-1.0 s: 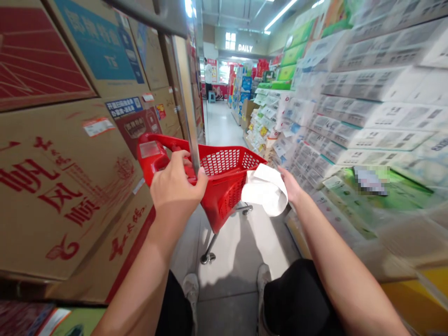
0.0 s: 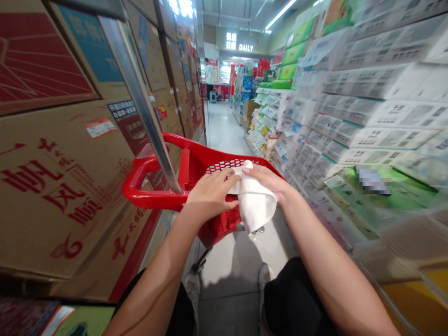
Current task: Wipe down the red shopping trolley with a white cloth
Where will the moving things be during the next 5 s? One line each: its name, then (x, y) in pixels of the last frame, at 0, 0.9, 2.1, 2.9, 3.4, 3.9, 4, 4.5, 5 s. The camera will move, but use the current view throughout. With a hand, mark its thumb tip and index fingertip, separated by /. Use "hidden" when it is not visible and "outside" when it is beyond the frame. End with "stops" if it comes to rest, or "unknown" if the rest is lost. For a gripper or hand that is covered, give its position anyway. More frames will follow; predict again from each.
red shopping trolley: (203, 187) (218, 205) (221, 191) (216, 189) (213, 182) (218, 182) (219, 180) (222, 184) (223, 184)
white cloth: (253, 198) (239, 166) (253, 196) (255, 193) (240, 193) (247, 192) (248, 191) (259, 189) (259, 192)
left hand: (236, 197)/(239, 181) (208, 144)/(211, 140) (218, 182)/(214, 184) (209, 174)/(202, 179) (209, 172)/(204, 177) (215, 170)/(209, 175) stops
right hand: (240, 173)/(239, 174) (271, 160)/(261, 152) (245, 183)/(252, 194) (254, 182)/(257, 189) (217, 189)/(222, 187) (227, 186)/(230, 182) (218, 189)/(221, 182) (253, 178)/(254, 185) (255, 179)/(258, 185)

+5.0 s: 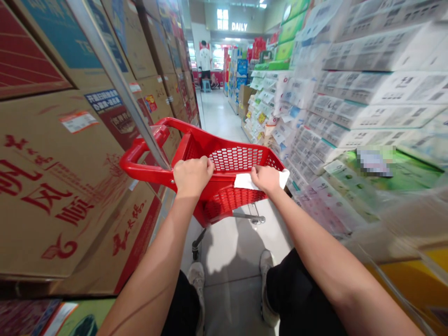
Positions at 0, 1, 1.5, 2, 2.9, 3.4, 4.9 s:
white cloth: (256, 181) (251, 182) (247, 185) (235, 185) (248, 184) (227, 185) (232, 183)
left hand: (208, 160)/(203, 166) (207, 160)/(202, 165) (203, 161)/(198, 166) (203, 159)/(198, 167) (201, 157)/(195, 165) (197, 158)/(192, 165) (204, 158)/(198, 166)
right hand: (251, 169)/(255, 175) (237, 174)/(246, 179) (233, 180)/(248, 179) (222, 180)/(238, 180) (240, 179)/(256, 179) (211, 181)/(226, 181) (216, 178)/(228, 178)

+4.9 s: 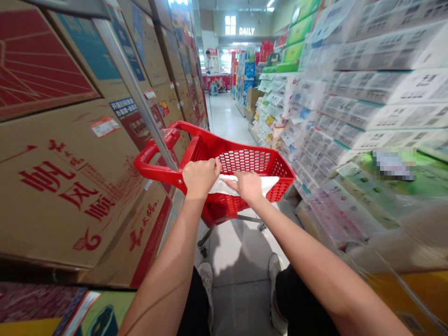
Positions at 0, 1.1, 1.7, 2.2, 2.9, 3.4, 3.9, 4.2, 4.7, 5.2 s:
white cloth: (242, 185) (244, 186) (238, 187) (251, 187) (256, 185) (239, 185) (239, 186) (233, 188) (242, 187) (240, 189)
left hand: (215, 160)/(209, 167) (216, 164)/(209, 170) (217, 164)/(212, 171) (215, 163)/(210, 169) (213, 160)/(208, 167) (210, 159)/(206, 165) (211, 159)/(206, 166) (207, 160)/(204, 167) (212, 163)/(205, 169) (207, 163)/(200, 168)
right hand: (226, 179)/(238, 180) (237, 182)/(247, 180) (220, 183)/(228, 182) (240, 180)/(251, 178) (248, 180)/(261, 179) (231, 181)/(242, 179) (229, 180)/(242, 178) (224, 182)/(236, 180) (234, 182)/(245, 179) (236, 183)/(247, 182)

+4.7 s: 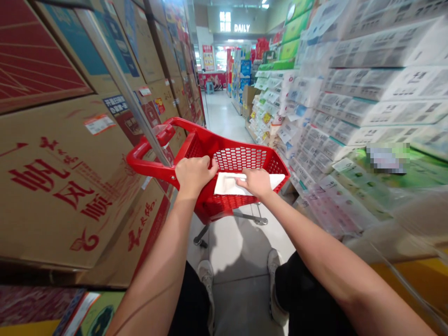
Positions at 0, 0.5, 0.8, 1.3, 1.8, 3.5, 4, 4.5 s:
white cloth: (242, 184) (240, 185) (254, 183) (248, 185) (241, 198) (244, 201) (249, 197) (253, 192)
left hand: (212, 160)/(205, 166) (207, 159)/(199, 165) (206, 160)/(202, 166) (232, 174)/(226, 179) (209, 170)/(209, 176) (201, 172)/(191, 160) stops
right hand: (234, 179)/(244, 176) (235, 180)/(246, 178) (254, 180)/(262, 179) (252, 182)/(261, 181) (251, 204)/(258, 197) (224, 218)/(232, 211) (229, 211)/(239, 205) (241, 207)/(250, 198)

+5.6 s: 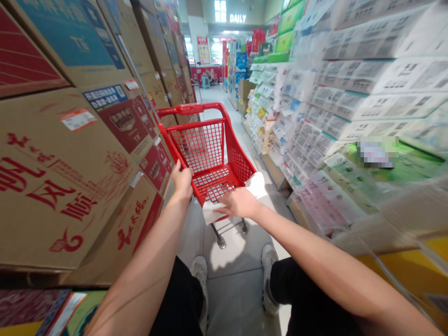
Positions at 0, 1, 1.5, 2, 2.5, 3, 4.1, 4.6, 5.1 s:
red shopping trolley: (210, 163) (208, 165) (216, 162) (211, 167) (217, 170) (224, 159) (229, 169) stops
white cloth: (232, 199) (234, 195) (225, 206) (219, 209) (212, 218) (215, 192) (223, 201) (229, 190) (222, 187)
left hand: (193, 170)/(190, 159) (190, 169)/(185, 155) (196, 173)/(192, 158) (189, 171)/(187, 152) (187, 166)/(177, 151) (195, 181)/(193, 168) (179, 183)/(184, 169) (181, 186)/(182, 176) unknown
right hand: (216, 211)/(226, 205) (222, 209)/(235, 197) (206, 216)/(217, 209) (222, 211)/(233, 204) (209, 224)/(221, 219) (210, 193)/(221, 193) (231, 194)/(234, 180) (225, 182)/(233, 182) (211, 194)/(216, 192)

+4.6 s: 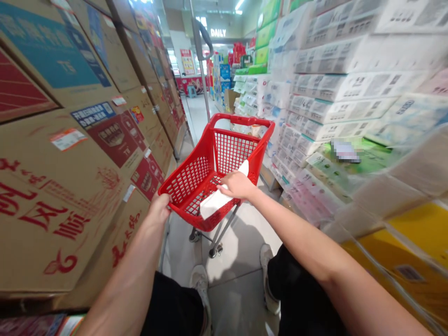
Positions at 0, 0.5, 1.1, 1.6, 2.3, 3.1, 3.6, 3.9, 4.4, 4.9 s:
red shopping trolley: (217, 174) (219, 172) (225, 169) (229, 166) (232, 169) (232, 168) (231, 168) (230, 167) (229, 167) (225, 170)
white cloth: (221, 194) (214, 193) (231, 180) (231, 177) (248, 172) (239, 176) (248, 172) (224, 184) (235, 179) (258, 168)
right hand: (217, 187)/(225, 186) (204, 199)/(209, 197) (229, 179)/(227, 179) (223, 169)/(228, 170) (236, 166)/(240, 172) (227, 175)/(232, 176) (230, 173)/(233, 176) (211, 185)/(219, 183) (212, 181)/(222, 180) (233, 163)/(239, 169)

